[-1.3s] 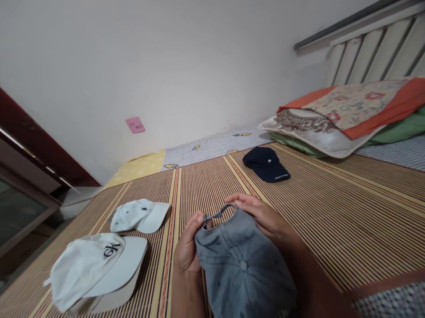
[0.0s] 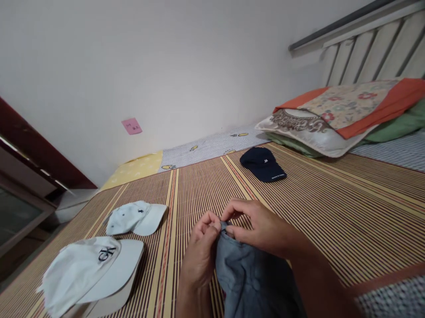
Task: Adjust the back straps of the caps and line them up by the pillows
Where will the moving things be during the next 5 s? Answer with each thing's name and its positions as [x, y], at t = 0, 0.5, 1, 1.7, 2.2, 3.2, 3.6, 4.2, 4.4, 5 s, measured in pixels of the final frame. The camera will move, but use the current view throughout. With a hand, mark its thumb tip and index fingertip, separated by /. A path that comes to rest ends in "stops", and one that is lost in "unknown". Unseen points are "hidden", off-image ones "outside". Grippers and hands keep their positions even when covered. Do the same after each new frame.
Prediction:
gray baseball cap: [255, 280] [254, 279] [255, 278] [255, 276] [252, 275] [251, 275] [252, 274] [251, 276] [246, 274] [241, 264]
left hand: [222, 219]/[216, 228] [221, 219]/[216, 227] [222, 218]/[217, 226] [231, 230]/[232, 225] [216, 217]/[224, 226] [217, 219]/[212, 226] [216, 221]/[211, 225] [219, 221]/[217, 230] [207, 221]/[207, 226] unknown
right hand: [228, 227]/[224, 225] [228, 226]/[223, 223] [231, 226]/[227, 222] [228, 228]/[228, 223] [227, 229]/[223, 225] [221, 230]/[217, 223] [223, 227]/[222, 223] [224, 221]/[222, 220] [230, 224]/[228, 227] [232, 202]/[225, 200]

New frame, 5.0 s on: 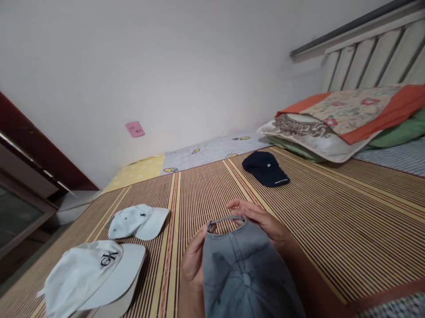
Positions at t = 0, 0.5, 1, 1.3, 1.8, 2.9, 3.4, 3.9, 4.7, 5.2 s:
gray baseball cap: [248, 274] [253, 273] [255, 275] [259, 280] [257, 281] stops
right hand: [238, 209]/[230, 206] [248, 212]/[230, 207] [241, 208]/[232, 207] [234, 220]/[227, 215] [229, 236]/[224, 233] [230, 225]/[232, 227] [232, 224]/[233, 228] [237, 229]/[237, 230] [237, 228]/[236, 230] [242, 235]/[235, 232]

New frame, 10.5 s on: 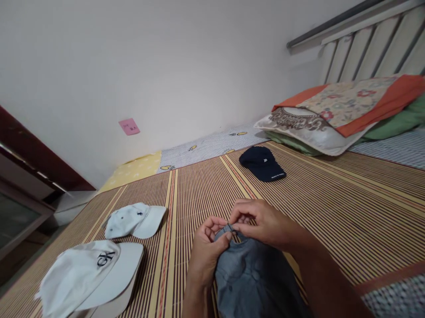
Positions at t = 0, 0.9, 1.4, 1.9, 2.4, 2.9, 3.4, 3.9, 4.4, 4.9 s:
left hand: [234, 231]/[227, 226] [231, 229]/[222, 228] [226, 226]/[222, 231] [226, 223]/[224, 231] [228, 224]/[223, 232] [227, 227]/[221, 234] [225, 226]/[220, 234] [226, 224]/[221, 232] [226, 225]/[220, 234] [220, 222]/[222, 231]
right hand: [237, 225]/[233, 230] [237, 224]/[235, 229] [238, 225]/[235, 229] [236, 228]/[233, 229] [238, 235]/[228, 231] stops

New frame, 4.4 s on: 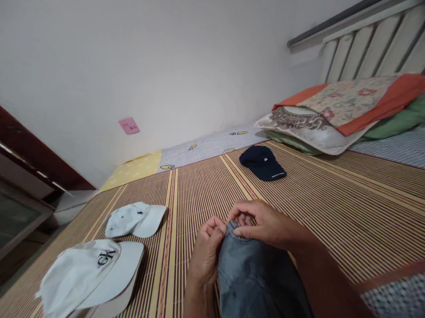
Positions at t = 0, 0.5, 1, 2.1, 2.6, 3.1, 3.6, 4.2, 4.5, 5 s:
gray baseball cap: [258, 277] [259, 278] [259, 278] [257, 278] [258, 277] [257, 277] [256, 279] [250, 278] [248, 267] [253, 265]
left hand: [227, 224]/[221, 233] [221, 220]/[222, 230] [225, 224]/[222, 233] [226, 226]/[219, 234] [226, 226]/[220, 234] [225, 229]/[220, 236] [219, 231]/[221, 239] [204, 232]/[210, 228] [199, 229]/[204, 222] [197, 226]/[207, 222]
right hand: [236, 233]/[231, 227] [237, 231]/[233, 226] [237, 231]/[233, 227] [234, 232]/[230, 228] [235, 231]/[230, 226] [236, 231]/[232, 224] [231, 227]/[228, 230] [249, 220]/[235, 218] [249, 209]/[236, 202] [255, 204]/[242, 201]

